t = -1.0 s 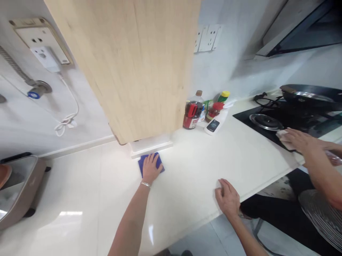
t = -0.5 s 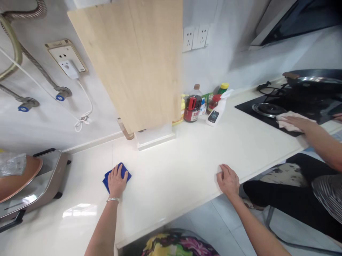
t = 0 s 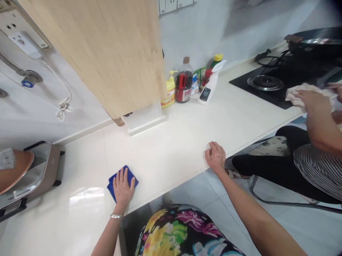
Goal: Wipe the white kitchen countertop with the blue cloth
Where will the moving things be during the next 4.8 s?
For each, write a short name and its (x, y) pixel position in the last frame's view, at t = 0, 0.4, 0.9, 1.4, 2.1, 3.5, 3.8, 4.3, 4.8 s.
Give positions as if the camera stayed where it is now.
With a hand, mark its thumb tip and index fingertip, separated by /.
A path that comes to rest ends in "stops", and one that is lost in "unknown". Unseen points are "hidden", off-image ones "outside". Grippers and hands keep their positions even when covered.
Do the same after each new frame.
folded blue cloth: (122, 183) (148, 187) (170, 171) (188, 155) (179, 155) (110, 134) (110, 134) (112, 152) (114, 179)
left hand: (132, 178)/(126, 169) (159, 184)/(154, 172) (181, 173)/(179, 160) (200, 159)/(198, 146) (190, 160)/(190, 148) (115, 131)/(114, 126) (115, 130)/(114, 125) (118, 149)/(116, 142) (123, 180)/(123, 168)
right hand: (209, 151)/(208, 144) (209, 151)/(209, 144) (210, 150)/(209, 142) (212, 150)/(209, 142) (212, 151)/(209, 144) (194, 162)/(197, 153) stops

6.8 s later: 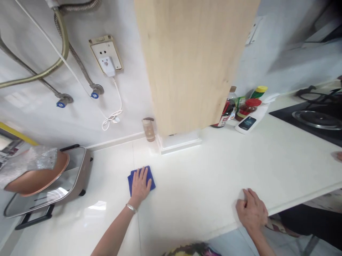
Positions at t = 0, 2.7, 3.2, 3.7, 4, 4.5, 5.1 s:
folded blue cloth: (142, 181) (104, 157) (100, 172) (111, 193) (130, 218) (172, 203) (187, 181)
left hand: (149, 180)/(147, 168) (107, 149)/(99, 151) (106, 163)/(98, 162) (119, 187)/(112, 180) (139, 217)/(137, 200) (183, 207)/(182, 190) (197, 184)/(195, 171)

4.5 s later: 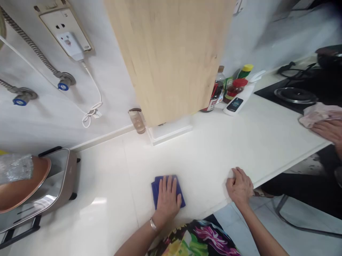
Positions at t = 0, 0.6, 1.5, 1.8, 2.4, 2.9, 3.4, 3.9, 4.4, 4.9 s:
folded blue cloth: (168, 193) (180, 169) (152, 159) (158, 155) (181, 142) (192, 137) (190, 151) (170, 182) (143, 159) (142, 144)
left hand: (178, 195)/(176, 179) (190, 171)/(188, 159) (160, 155)/(154, 147) (166, 150)/(159, 143) (189, 140)/(183, 133) (200, 136)/(198, 127) (199, 152)/(197, 141) (177, 181)/(177, 169) (149, 154)/(146, 147) (147, 140)/(146, 135)

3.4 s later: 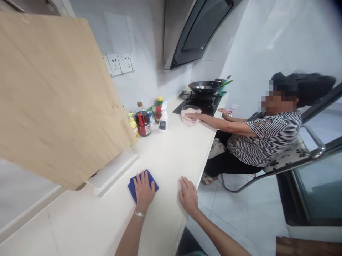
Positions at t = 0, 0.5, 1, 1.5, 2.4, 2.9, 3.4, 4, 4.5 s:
folded blue cloth: (143, 186) (130, 246) (87, 233) (84, 209) (99, 229) (154, 223) outside (149, 220) (151, 215)
left hand: (151, 182)/(146, 172) (138, 237)/(134, 219) (96, 219)/(90, 210) (91, 199)/(90, 191) (109, 216)/(103, 205) (161, 217)/(158, 201) (155, 255)/(154, 232) (145, 213)/(146, 200) (115, 216)/(108, 209)
right hand: (183, 191)/(179, 180) (183, 193)/(179, 183) (183, 194)/(180, 184) (183, 194)/(181, 184) (183, 191)/(179, 180) (183, 192)/(179, 181) (183, 193)/(180, 183) (165, 203)/(160, 190) (152, 223)/(144, 210)

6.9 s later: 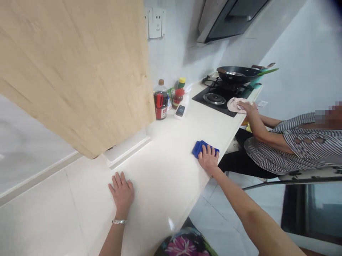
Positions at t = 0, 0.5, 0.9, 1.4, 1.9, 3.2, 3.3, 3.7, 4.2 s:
folded blue cloth: (205, 151) (166, 145) (142, 173) (168, 200) (193, 180) (130, 191) (131, 184) (142, 165) (166, 147)
left hand: (128, 181)/(122, 173) (127, 183)/(122, 174) (125, 184)/(122, 175) (120, 190)/(120, 180) (86, 220)/(79, 212) (88, 221)/(81, 212) stops
right hand: (201, 153)/(204, 146) (160, 148)/(164, 141) (138, 182)/(135, 169) (173, 207)/(161, 198) (196, 187)/(188, 176) (127, 202)/(120, 189) (127, 194)/(121, 181) (142, 171)/(134, 163) (162, 152)/(162, 143)

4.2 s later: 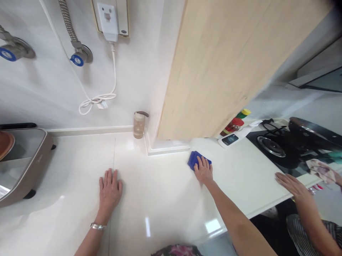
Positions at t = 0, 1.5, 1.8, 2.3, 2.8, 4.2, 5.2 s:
folded blue cloth: (199, 162) (150, 185) (145, 174) (150, 187) (153, 190) (104, 181) (115, 143)
left hand: (119, 181)/(116, 171) (120, 181)/(117, 171) (120, 181)/(117, 171) (118, 181)/(115, 171) (139, 180)/(137, 170) (114, 176)/(111, 165) (124, 140)/(123, 134)
right hand: (196, 165)/(198, 157) (145, 194)/(145, 178) (141, 181)/(140, 168) (145, 195)/(145, 179) (187, 208)/(189, 195) (187, 218)/(188, 204) (187, 217)/(188, 203)

